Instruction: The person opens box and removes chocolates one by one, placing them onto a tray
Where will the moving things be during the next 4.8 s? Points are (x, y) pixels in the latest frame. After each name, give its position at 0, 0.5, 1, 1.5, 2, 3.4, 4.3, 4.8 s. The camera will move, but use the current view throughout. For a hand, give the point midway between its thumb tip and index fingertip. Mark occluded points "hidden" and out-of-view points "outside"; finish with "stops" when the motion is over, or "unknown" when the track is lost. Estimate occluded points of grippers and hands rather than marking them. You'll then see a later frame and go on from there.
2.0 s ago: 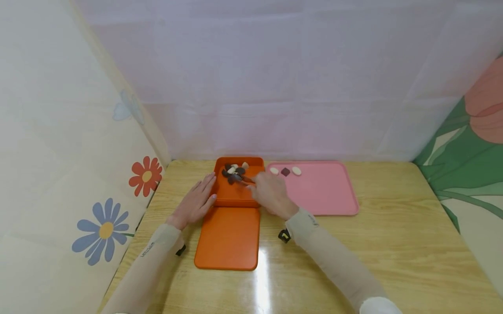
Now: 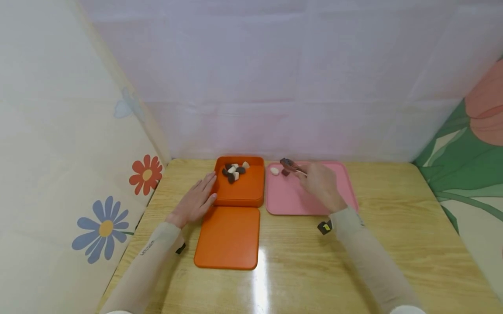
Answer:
metal tongs: (293, 167) (303, 170) (308, 172) (313, 173) (317, 174) (314, 174) (292, 165) (274, 164)
dark rectangular chocolate: (284, 161) (294, 164) (301, 166) (305, 168) stops
right hand: (286, 171) (294, 172) (302, 178) (307, 179) (311, 180) (306, 177) (283, 164) (267, 171)

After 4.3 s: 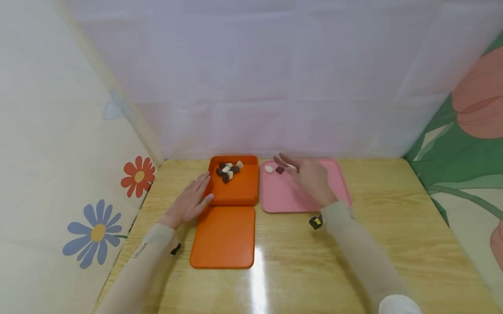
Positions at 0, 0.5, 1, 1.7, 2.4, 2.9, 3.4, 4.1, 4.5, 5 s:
metal tongs: (286, 163) (268, 163) (251, 167) (241, 172) (237, 174) (237, 174) (237, 174) (245, 170) (248, 168) (261, 166)
white heart-shaped chocolate: (230, 174) (230, 174) (230, 174) (230, 174) hidden hidden (230, 174) (234, 167) (235, 165) (247, 163)
right hand: (277, 163) (261, 169) (247, 172) (238, 180) (234, 182) (233, 183) (234, 181) (240, 176) (242, 171) (254, 167)

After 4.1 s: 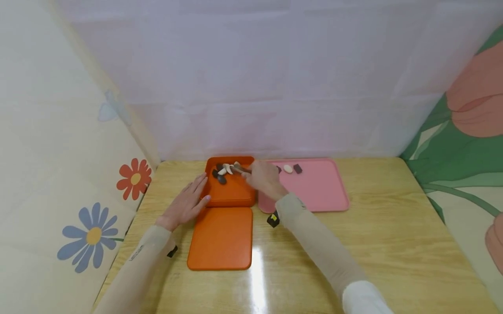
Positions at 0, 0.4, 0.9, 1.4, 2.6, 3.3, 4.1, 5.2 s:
metal tongs: (242, 171) (245, 169) (258, 167) (276, 167) (307, 167) (319, 171) stops
white heart-shaped chocolate: (231, 168) (232, 166) (244, 164) (261, 163) (293, 161) (303, 165) (306, 168) (308, 168)
right hand: (237, 177) (239, 172) (251, 168) (269, 170) (301, 170) (313, 175) (317, 177) (320, 177)

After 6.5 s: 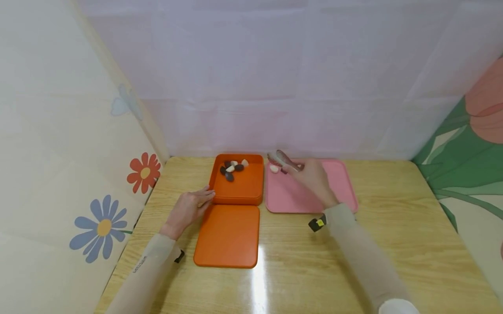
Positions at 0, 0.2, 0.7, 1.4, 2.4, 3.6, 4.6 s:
metal tongs: (284, 161) (277, 161) (258, 165) (246, 173) (234, 178) (237, 179) (248, 176)
dark oval chocolate: (229, 177) (229, 177) (229, 177) (229, 177) (229, 177) (230, 177) (239, 171)
right hand: (277, 163) (269, 166) (253, 170) (240, 176) (229, 180) (234, 189) (242, 182)

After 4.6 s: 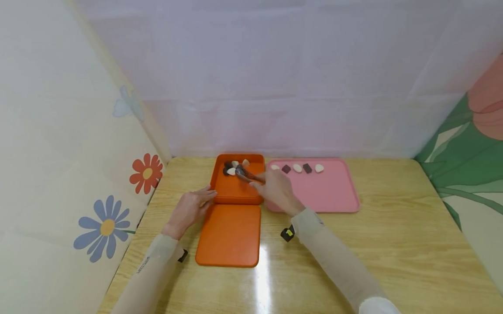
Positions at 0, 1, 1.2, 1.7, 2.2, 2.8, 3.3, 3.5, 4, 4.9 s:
metal tongs: (248, 176) (273, 173) (282, 172) (303, 170) (319, 171) (334, 172) (340, 173) stops
dark oval chocolate: (240, 171) (262, 166) (270, 164) (291, 161) (306, 162) (322, 163) (329, 164) stops
right hand: (243, 181) (266, 176) (274, 176) (296, 176) (310, 175) (325, 177) (333, 179) stops

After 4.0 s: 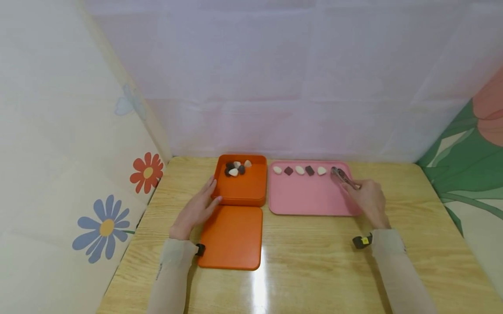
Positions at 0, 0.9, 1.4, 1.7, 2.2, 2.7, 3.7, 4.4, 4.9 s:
metal tongs: (344, 178) (341, 177) (338, 172) (329, 168) (310, 164) (289, 161) (268, 163) (255, 166) (247, 168)
right hand: (339, 184) (336, 182) (334, 177) (323, 176) (301, 167) (282, 166) (260, 166) (249, 170) (242, 171)

